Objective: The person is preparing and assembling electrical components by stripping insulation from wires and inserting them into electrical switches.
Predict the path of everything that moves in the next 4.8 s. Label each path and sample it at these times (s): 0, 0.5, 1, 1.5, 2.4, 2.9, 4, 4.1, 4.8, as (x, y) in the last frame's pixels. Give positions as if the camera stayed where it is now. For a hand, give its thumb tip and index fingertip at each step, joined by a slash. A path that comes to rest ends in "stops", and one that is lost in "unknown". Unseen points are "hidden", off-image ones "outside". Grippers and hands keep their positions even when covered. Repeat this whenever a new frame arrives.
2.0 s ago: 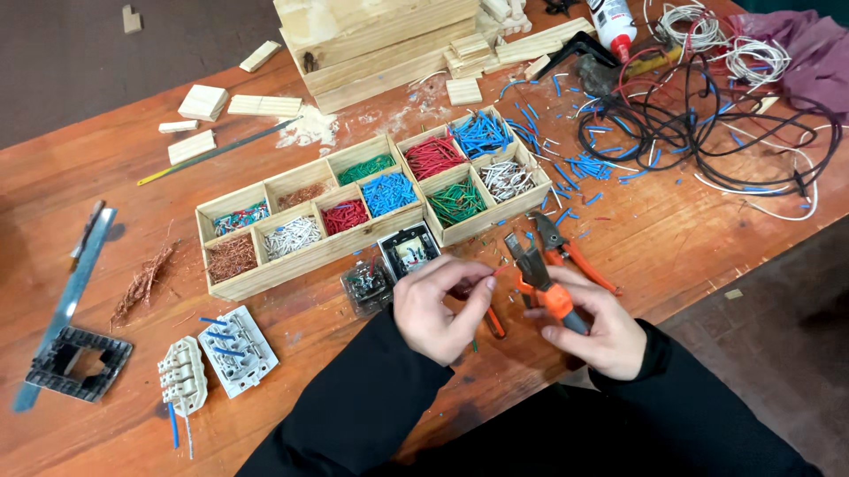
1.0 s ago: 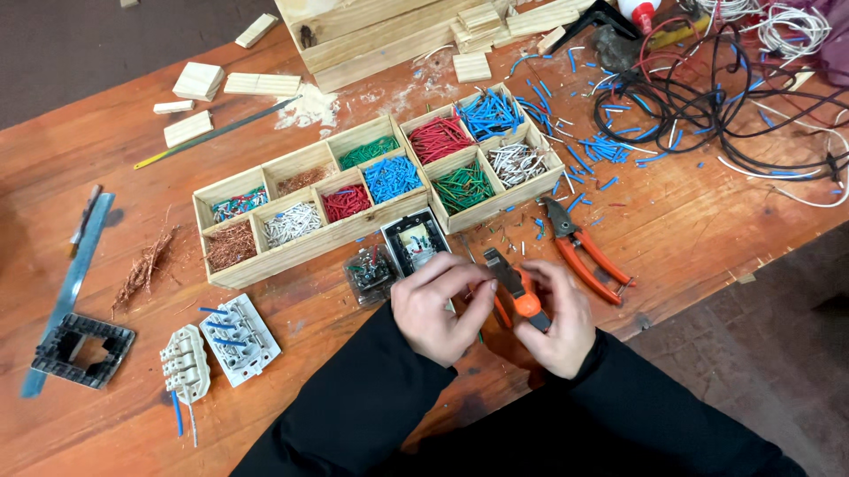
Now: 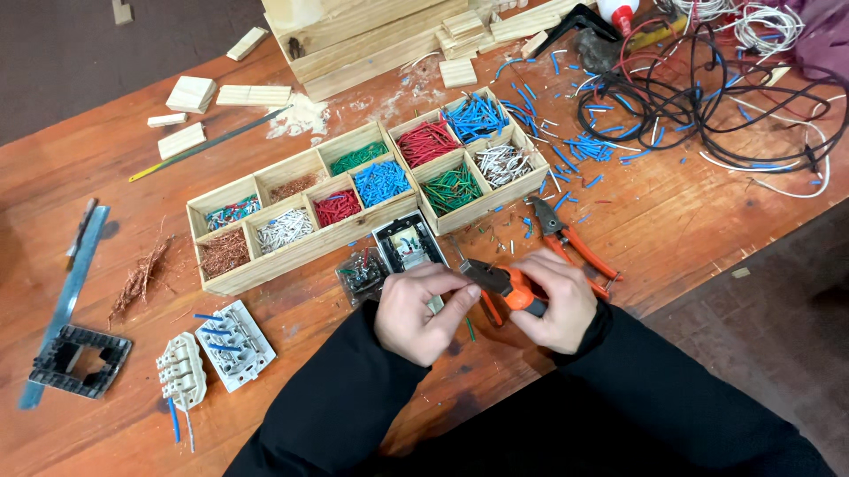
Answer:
orange and grey combination pliers: (515, 289) (478, 283) (482, 278) (484, 272) (486, 267) (508, 256) (485, 251) stops
orange-handled cutting shears: (561, 240) (561, 240) (561, 240) (561, 240) (561, 240) (561, 240) (583, 225) (582, 231) (552, 274)
short red wire piece: (476, 284) (478, 280) (475, 280) (477, 280) (456, 261) (454, 257) (461, 253) (462, 251) (464, 261)
left hand: (473, 282)/(475, 293) (473, 280)/(481, 290) (469, 278)/(475, 289) (471, 278)/(478, 287) (452, 262)/(460, 266) (453, 263)/(464, 260) (453, 267)/(460, 261) (455, 269)/(463, 263) (458, 267)/(467, 268)
right hand: (511, 306)/(506, 279) (500, 312)/(492, 299) (511, 315)/(490, 272) (509, 318)/(506, 310) (525, 312)/(502, 272) (515, 296)/(535, 257) (588, 263)/(601, 211) (582, 266)/(603, 219) (547, 326)/(536, 280)

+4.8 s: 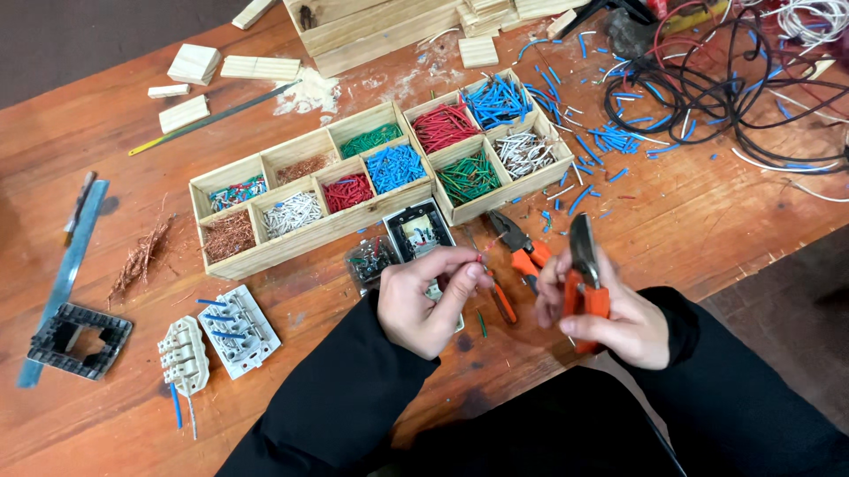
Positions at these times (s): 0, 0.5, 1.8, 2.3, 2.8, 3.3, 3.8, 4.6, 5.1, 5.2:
orange-handled cutting shears: (585, 281) (574, 266) (559, 248) (534, 303) (536, 304) (533, 303) (531, 300) (571, 255) (617, 220) (610, 220)
short red wire piece: (482, 257) (483, 255) (483, 258) (481, 262) (482, 263) (481, 263) (480, 265) (489, 272) (531, 317) (533, 318)
left hand: (475, 263)/(484, 264) (473, 262)/(484, 264) (472, 266)/(485, 263) (478, 267)/(486, 266) (478, 268)/(487, 269) (476, 269)/(483, 272) (478, 269)/(484, 273) (481, 271)/(489, 276) (526, 313)/(532, 316) (532, 315)/(538, 316)
right hand: (562, 326)/(553, 277) (561, 293)/(571, 217) (559, 272)/(543, 218) (517, 313)/(505, 274) (522, 312)/(507, 280) (524, 312)/(504, 282) (530, 310)/(506, 270) (539, 281)/(528, 256) (586, 227)/(591, 197) (588, 230)/(588, 195)

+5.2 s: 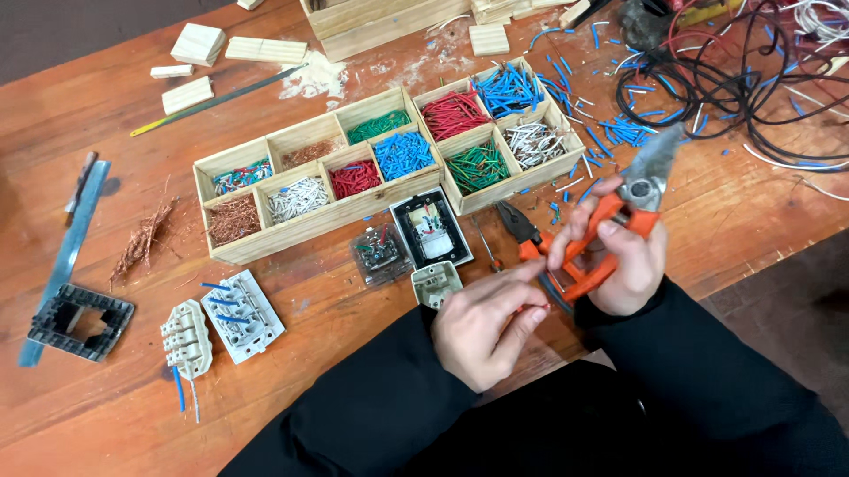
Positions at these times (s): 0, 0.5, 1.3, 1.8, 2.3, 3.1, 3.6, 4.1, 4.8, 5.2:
orange and grey combination pliers: (535, 249) (535, 249) (535, 249) (538, 248) (570, 252) (583, 269) (578, 267) (579, 262) stops
orange-handled cutting shears: (629, 211) (591, 218) (585, 208) stops
short red wire piece: (545, 309) (526, 285) (497, 261) (481, 260) (480, 258) (482, 261) (472, 260) (487, 260) (486, 261) (493, 264)
left hand: (544, 306)/(550, 307) (528, 293)/(530, 290) (494, 267)/(493, 259) (491, 262)/(494, 255) (486, 255)/(488, 252) (493, 260)/(496, 257) (490, 254)/(490, 257) (482, 249)/(471, 277) (493, 256)/(492, 250) (489, 260)/(490, 264)
right hand: (602, 223)/(602, 187) (581, 234)/(605, 193) (526, 288)/(545, 232) (528, 275)/(545, 227) (563, 291)/(545, 259) (575, 270)/(548, 243) (588, 263)/(559, 236) (605, 252)/(563, 227) (579, 258)/(556, 234) (585, 255)/(559, 232)

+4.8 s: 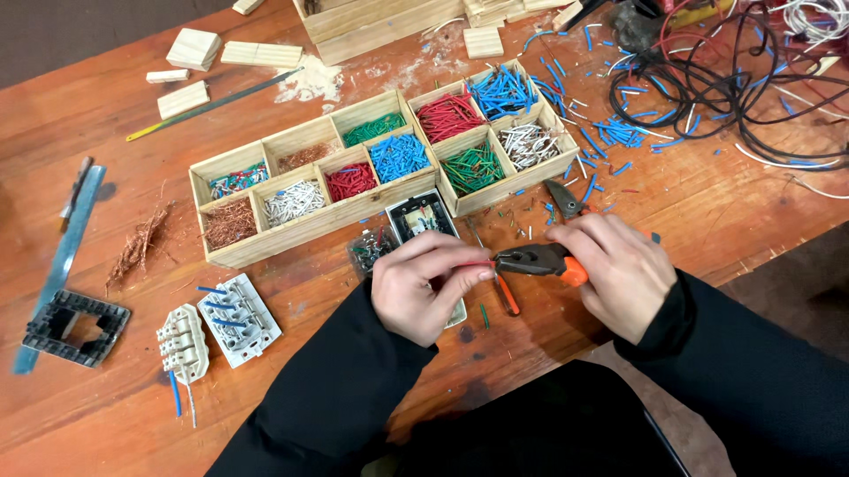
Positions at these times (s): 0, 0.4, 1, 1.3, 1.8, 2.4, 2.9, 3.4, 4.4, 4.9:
left hand: (487, 258)/(486, 252) (483, 262)/(484, 266) (492, 270)/(485, 263) (481, 271)/(476, 275) (480, 273)/(481, 270) (484, 275)/(470, 259) (464, 274)/(453, 277) (470, 270)/(467, 270) (470, 274)/(462, 273) (469, 272)/(470, 266)
right hand: (573, 259)/(550, 236) (579, 256)/(553, 234) stops

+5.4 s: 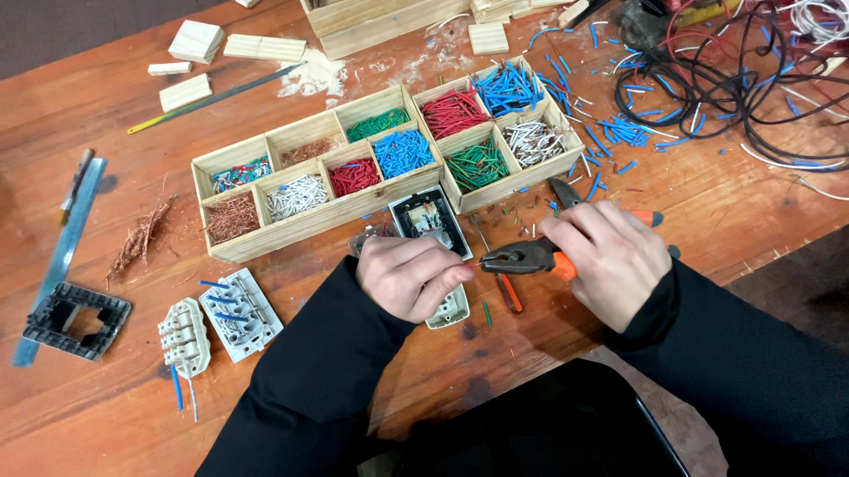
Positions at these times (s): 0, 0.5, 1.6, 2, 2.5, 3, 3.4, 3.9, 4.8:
left hand: (465, 264)/(452, 274) (465, 263)/(463, 265) (471, 256)/(470, 253) (460, 249)/(443, 276) (464, 257)/(469, 254) (471, 248)/(477, 248) (470, 255)/(471, 257) (471, 251)/(459, 264) (466, 256)/(463, 265)

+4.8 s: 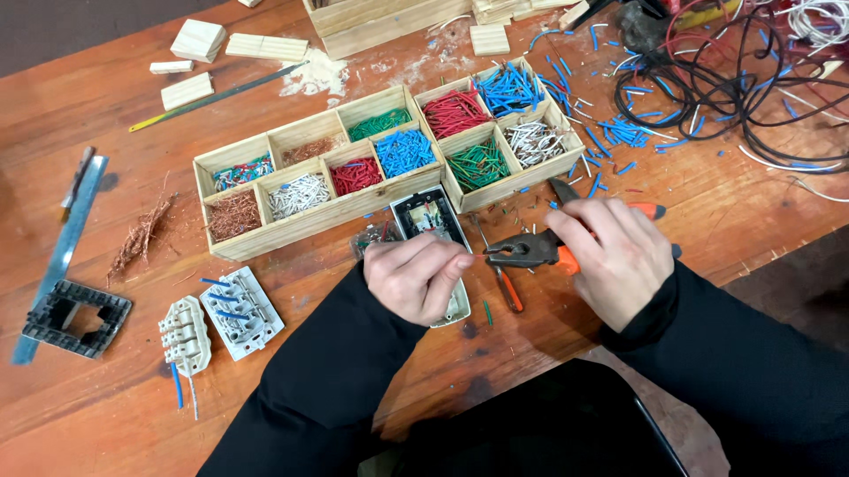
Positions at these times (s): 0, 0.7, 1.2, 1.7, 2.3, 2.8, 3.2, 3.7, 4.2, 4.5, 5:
orange and grey combination pliers: (561, 250) (564, 253) (566, 248) (562, 252) (556, 251) (583, 241) (562, 255) stops
left hand: (467, 254)/(464, 264) (468, 253)/(462, 271) (478, 247)/(472, 260) (476, 253)/(479, 252) (471, 247)/(473, 260) (466, 240)/(471, 246) (474, 244)/(484, 249) (476, 249)/(480, 256) (473, 246)/(475, 257) (474, 245)/(479, 254) (469, 246)/(471, 261)
right hand: (594, 242)/(550, 221) (595, 241)/(554, 220) (597, 237)/(556, 218) (592, 245)/(552, 222) (586, 232)/(551, 220) (608, 232)/(572, 210) (581, 250)/(542, 224) (582, 245)/(546, 222) (598, 235)/(554, 218) (581, 242)/(543, 221) (587, 236)/(551, 220)

